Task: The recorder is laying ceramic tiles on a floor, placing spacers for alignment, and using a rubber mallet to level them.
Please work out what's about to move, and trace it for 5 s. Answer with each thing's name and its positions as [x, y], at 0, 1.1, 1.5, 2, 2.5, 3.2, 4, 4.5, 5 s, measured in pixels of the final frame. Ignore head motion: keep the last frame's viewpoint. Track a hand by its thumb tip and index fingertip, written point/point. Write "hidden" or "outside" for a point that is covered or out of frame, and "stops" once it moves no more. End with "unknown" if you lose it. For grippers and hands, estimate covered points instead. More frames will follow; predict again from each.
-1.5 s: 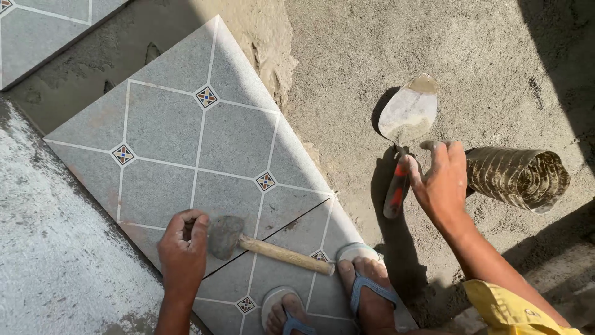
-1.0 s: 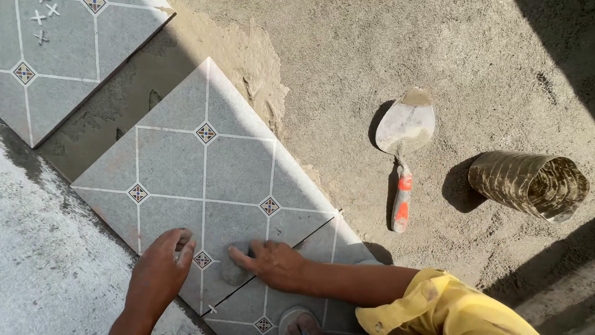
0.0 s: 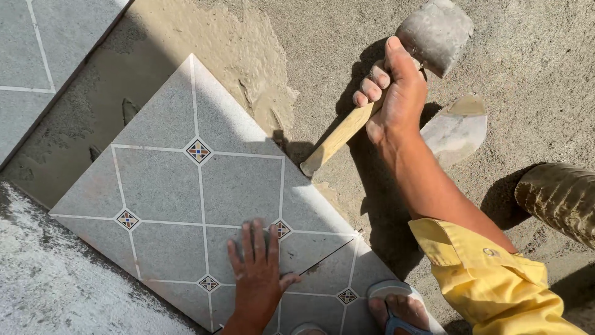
rubber mallet with wooden handle: [395, 84] [407, 96] [402, 94] [391, 90] [388, 87] [260, 288] [266, 277] stops
left hand: [303, 280]/[274, 225] [303, 275]/[273, 222] [302, 273]/[273, 221] [301, 272]/[273, 220] [301, 272]/[273, 220] [185, 251]/[163, 234] [221, 252]/[205, 225] stops
right hand: [396, 45]/[393, 58] [404, 60]/[399, 79] [408, 52]/[403, 72] [405, 47]/[401, 69] [398, 51]/[395, 69] [267, 296]/[259, 278] [369, 217]/[348, 209] [360, 225]/[350, 215] [357, 224]/[346, 214]

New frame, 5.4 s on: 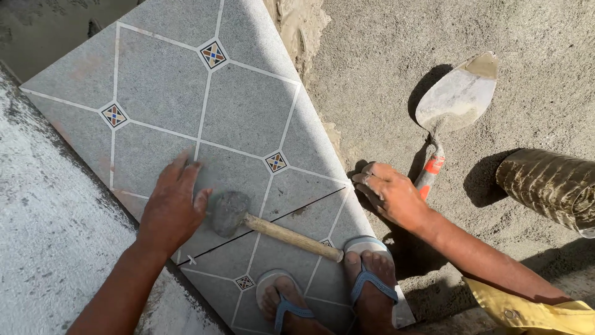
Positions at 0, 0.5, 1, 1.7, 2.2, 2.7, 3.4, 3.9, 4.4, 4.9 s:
rubber mallet with wooden handle: [262, 227] [279, 224] [302, 225] [328, 181] [340, 164] [346, 177] [325, 133] [258, 68] [304, 101] [306, 119]
left hand: [209, 191]/[197, 162] [182, 204]/[174, 172] [267, 277]/[237, 253] [287, 226]/[253, 193] [317, 209]/[270, 153] [317, 203]/[274, 153] [319, 207]/[279, 158] [324, 212]/[281, 161] [325, 229]/[283, 172] [151, 189]/[127, 161]
right hand: [367, 192]/[357, 178] [305, 245]/[305, 221] [335, 243]/[343, 220] [357, 203]/[360, 203] [373, 189]/[371, 167] [382, 196]/[377, 172] [352, 152]/[362, 144] [299, 96]/[318, 96] [354, 124]/[358, 114] [340, 123]/[360, 112]

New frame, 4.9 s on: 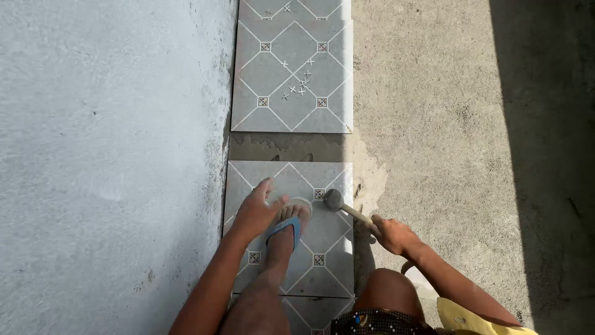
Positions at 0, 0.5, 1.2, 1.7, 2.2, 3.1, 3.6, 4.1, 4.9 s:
rubber mallet with wooden handle: [353, 213] [359, 216] [356, 218] [353, 215] [305, 193] [289, 192] [296, 193] [323, 192] [343, 233]
left hand: [286, 205]/[270, 186] [291, 199]/[290, 181] [292, 192]/[294, 181] [287, 192]/[288, 181] [269, 196]/[256, 186] [258, 202]/[248, 187] [258, 206]/[243, 192] [251, 196]/[239, 179] [243, 179]/[237, 159]
right hand: [368, 224]/[375, 224] [370, 233]/[382, 227] [365, 221]/[370, 224] [360, 216]/[367, 218] [320, 193]/[329, 193] [305, 193]/[313, 193] [310, 197]/[319, 201] [334, 198]/[341, 202] [347, 252]/[350, 260]

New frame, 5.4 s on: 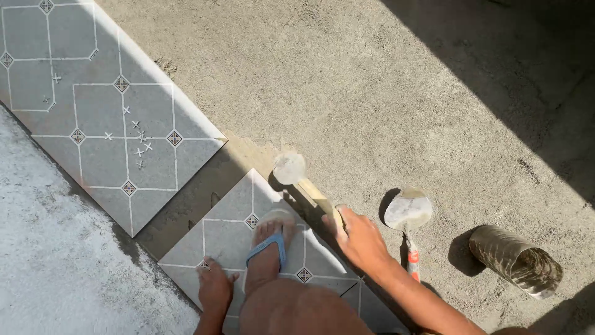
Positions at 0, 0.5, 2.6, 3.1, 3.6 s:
rubber mallet with wooden handle: [310, 191] [323, 204] [243, 163] hidden hidden
right hand: [329, 223]/[339, 223] [323, 219]/[331, 214] [252, 197]/[263, 188] [261, 150]/[266, 144] outside

